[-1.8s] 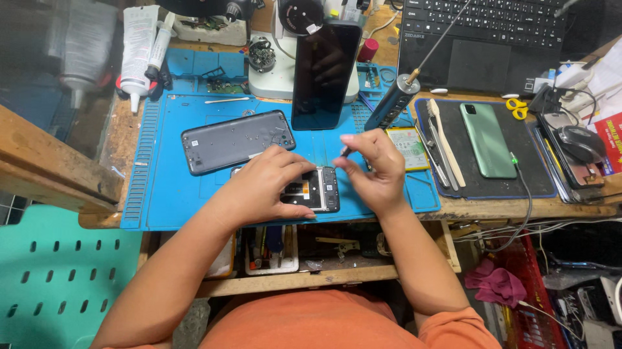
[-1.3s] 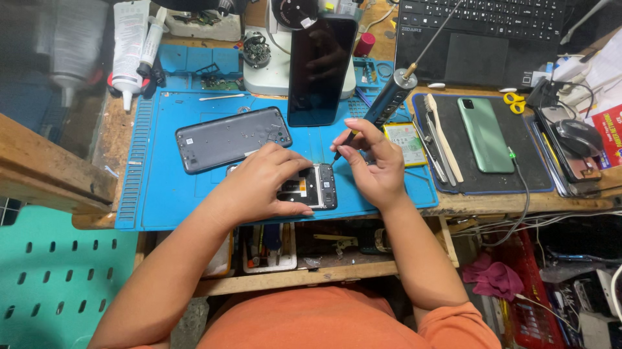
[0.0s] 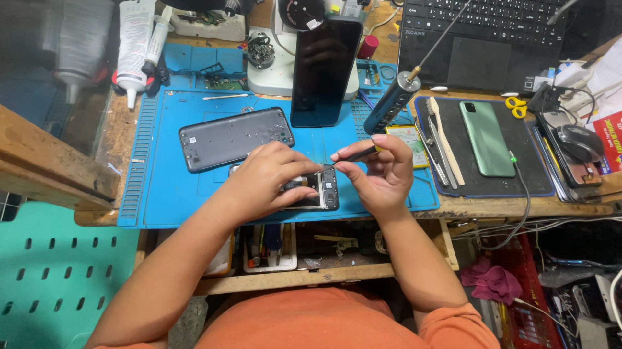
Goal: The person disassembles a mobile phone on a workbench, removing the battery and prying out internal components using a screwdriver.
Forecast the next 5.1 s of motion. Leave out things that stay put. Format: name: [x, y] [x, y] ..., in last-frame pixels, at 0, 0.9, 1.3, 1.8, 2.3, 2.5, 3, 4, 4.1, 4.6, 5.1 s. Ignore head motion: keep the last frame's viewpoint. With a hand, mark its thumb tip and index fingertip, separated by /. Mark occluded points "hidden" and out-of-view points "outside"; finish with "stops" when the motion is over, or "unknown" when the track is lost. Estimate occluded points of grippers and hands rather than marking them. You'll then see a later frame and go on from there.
small black and yellow screwdriver: [356, 156] [348, 151] [340, 160] [343, 154] [340, 159] [337, 162] [344, 162] [344, 159] [341, 162] [344, 161] [338, 163]
left hand: [313, 197]/[319, 170] [259, 141]/[258, 127] [301, 217]/[307, 166] stops
right hand: [339, 169]/[373, 137] [332, 161]/[350, 127] [328, 170]/[339, 144] [334, 160]/[340, 132] [327, 166]/[334, 147] [329, 169]/[331, 152] [328, 175]/[343, 154] [338, 161]/[343, 146] [339, 161]/[340, 146] [336, 161]/[347, 148] [326, 179]/[339, 150]

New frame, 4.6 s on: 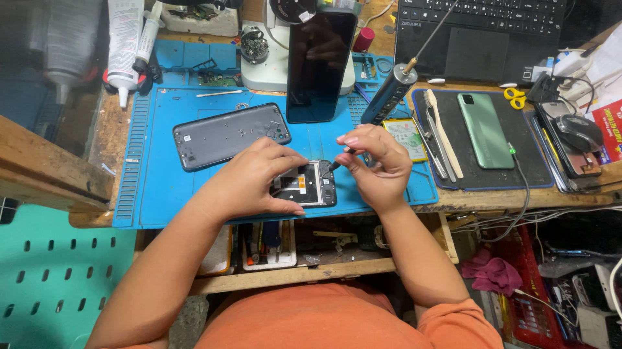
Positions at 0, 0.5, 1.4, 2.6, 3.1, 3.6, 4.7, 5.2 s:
small black and yellow screwdriver: [341, 158] [336, 160] [333, 162] [338, 153] [337, 152] [347, 154] [354, 148] [344, 167]
left hand: [298, 214]/[305, 163] [298, 215]/[305, 164] [298, 215]/[305, 164] [299, 215]/[305, 164] [302, 203]/[307, 166] [300, 191]/[308, 169] [251, 138]/[251, 131] [304, 219]/[314, 167]
right hand: [334, 158]/[344, 144] [323, 176]/[336, 146] [329, 175]/[331, 152] [332, 161]/[337, 136] [334, 164]/[340, 129] [332, 168]/[360, 130] [342, 152]/[360, 119] [332, 177]/[347, 153]

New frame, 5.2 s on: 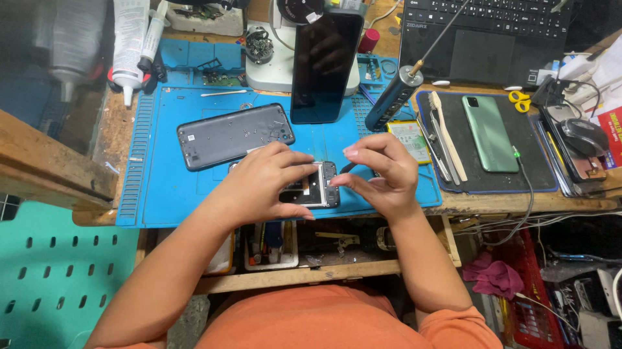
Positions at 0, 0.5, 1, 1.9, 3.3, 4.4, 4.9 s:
small black and yellow screwdriver: [348, 168] [346, 165] [350, 162] [350, 165] [347, 166] [371, 164] [363, 164]
left hand: [307, 219]/[317, 167] [307, 218]/[315, 168] [307, 217]/[315, 169] [308, 218]/[314, 170] [309, 219]/[316, 172] [254, 137]/[251, 114] [298, 169]/[298, 137]
right hand: [336, 177]/[351, 154] [344, 166]/[343, 149] [347, 155]/[352, 137] [347, 159]/[354, 144] [347, 176]/[351, 148] [358, 168]/[387, 136] [349, 171]/[373, 139]

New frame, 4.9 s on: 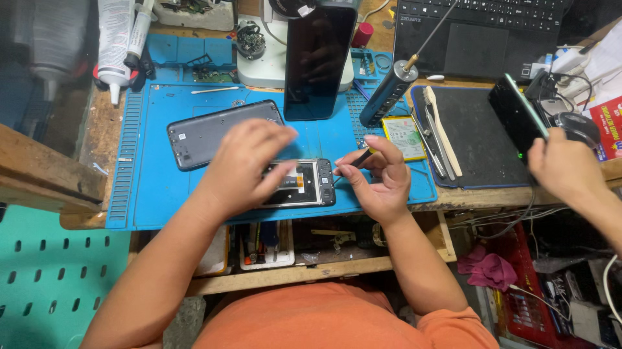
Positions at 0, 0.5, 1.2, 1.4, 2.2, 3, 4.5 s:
small black and yellow screwdriver: [357, 162] [350, 166] [354, 169] [347, 173] [351, 173] [348, 172] [357, 174]
left hand: [290, 167]/[290, 134] [302, 214]/[314, 168] [303, 215]/[313, 170] [303, 214]/[314, 170] [304, 214]/[314, 171] [303, 214]/[313, 172] [307, 205]/[314, 178]
right hand: [343, 169]/[366, 137] [334, 172]/[350, 151] [336, 174]/[357, 155] [345, 169]/[353, 151] [342, 184]/[359, 159] [347, 187]/[358, 156] [334, 188]/[378, 160]

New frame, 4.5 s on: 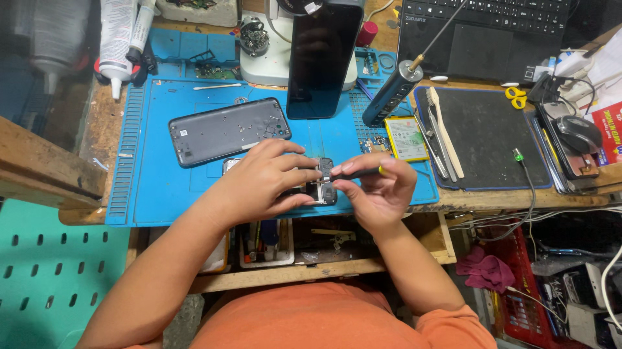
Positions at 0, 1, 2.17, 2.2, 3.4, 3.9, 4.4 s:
small black and yellow screwdriver: [360, 173] [348, 162] [348, 168] [348, 168] [333, 166] [335, 167] [339, 166]
left hand: [308, 203]/[316, 176] [282, 149]/[282, 120] [311, 212]/[323, 180] [311, 212]/[324, 180] [298, 213]/[297, 157] stops
right hand: [336, 186]/[382, 159] [333, 173]/[358, 140] [330, 177]/[347, 154] [331, 174]/[347, 152] [335, 172]/[333, 155] [335, 172]/[336, 154] [334, 171]/[344, 144]

